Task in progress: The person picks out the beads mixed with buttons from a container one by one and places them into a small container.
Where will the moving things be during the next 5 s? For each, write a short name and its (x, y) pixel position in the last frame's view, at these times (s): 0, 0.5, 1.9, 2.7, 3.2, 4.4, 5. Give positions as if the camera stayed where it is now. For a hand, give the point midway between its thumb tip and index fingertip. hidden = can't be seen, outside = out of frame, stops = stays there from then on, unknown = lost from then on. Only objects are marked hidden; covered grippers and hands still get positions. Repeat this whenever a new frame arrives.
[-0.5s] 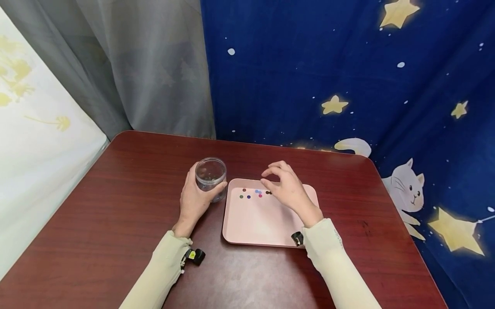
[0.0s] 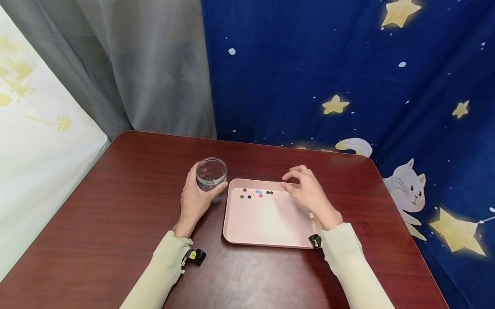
small brownish translucent bead: (311, 210) (311, 210) (310, 209) (308, 204) (307, 195) (298, 187) (294, 185)
right hand: (279, 182) (293, 192) (307, 212) (304, 207) (303, 198) (293, 189) (289, 186)

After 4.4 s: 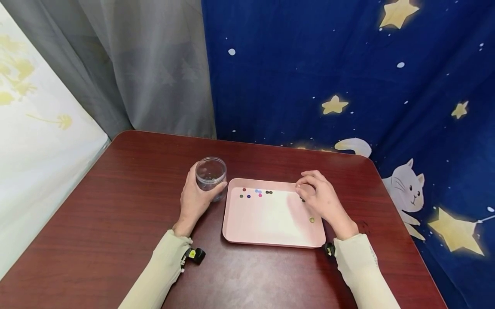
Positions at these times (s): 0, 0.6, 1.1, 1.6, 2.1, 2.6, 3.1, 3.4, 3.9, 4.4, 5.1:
small brownish translucent bead: (297, 186) (293, 184) (290, 184) (284, 184) (279, 183) (273, 183) (268, 183) (264, 182) (261, 182) (258, 182) (253, 181)
right hand: (292, 188) (288, 186) (285, 187) (279, 186) (273, 185) (268, 184) (262, 185) (258, 185) (256, 185) (253, 185) (248, 183)

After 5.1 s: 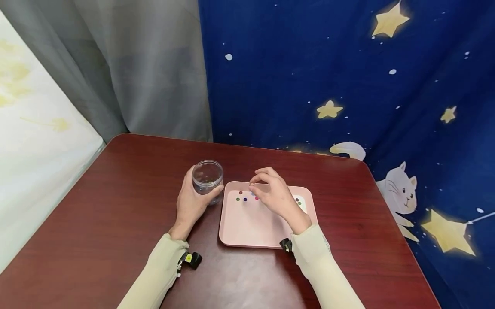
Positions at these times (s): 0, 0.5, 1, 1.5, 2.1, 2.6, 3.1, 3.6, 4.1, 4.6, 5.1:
small brownish translucent bead: (251, 185) (248, 184) (243, 183) (239, 183) (232, 183) (229, 182) (226, 180) (221, 178) (217, 177) hidden hidden
right hand: (246, 186) (243, 186) (238, 186) (233, 186) (227, 185) (224, 184) (220, 182) (215, 180) stops

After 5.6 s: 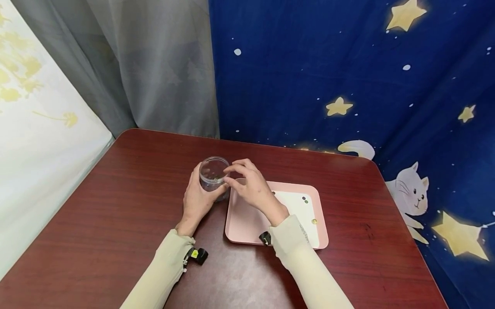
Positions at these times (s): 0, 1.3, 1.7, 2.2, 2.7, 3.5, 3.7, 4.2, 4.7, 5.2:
right hand: (220, 176) (244, 181) (252, 183) (263, 186) (270, 189) (283, 193) (287, 196) (293, 200) (302, 212) (310, 222)

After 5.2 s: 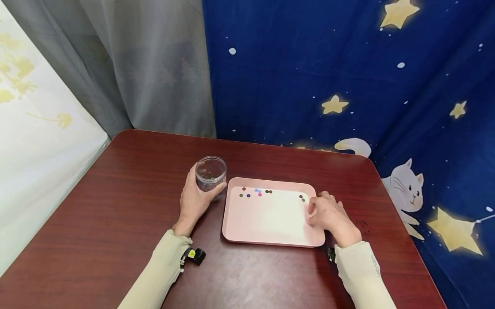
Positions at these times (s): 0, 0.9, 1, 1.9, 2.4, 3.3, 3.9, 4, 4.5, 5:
small yellow translucent bead: (310, 216) (310, 216) (310, 216) (306, 199) (303, 191) (305, 183) (296, 180) (294, 179) (286, 178) (279, 179)
right hand: (307, 220) (307, 219) (307, 219) (303, 202) (300, 194) (301, 185) (291, 182) (289, 182) (281, 181) (274, 181)

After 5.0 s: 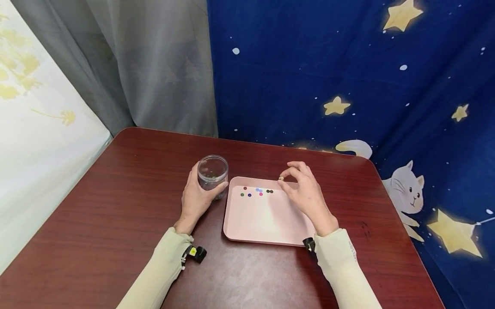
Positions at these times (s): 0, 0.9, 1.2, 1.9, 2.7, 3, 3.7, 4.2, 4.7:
small yellow translucent bead: (281, 179) (271, 178) (267, 178) (255, 176) (243, 176) (240, 174) (236, 173) (232, 172) (228, 170)
right hand: (276, 181) (266, 181) (260, 180) (249, 178) (238, 177) (235, 177) (229, 176) (225, 174) (221, 172)

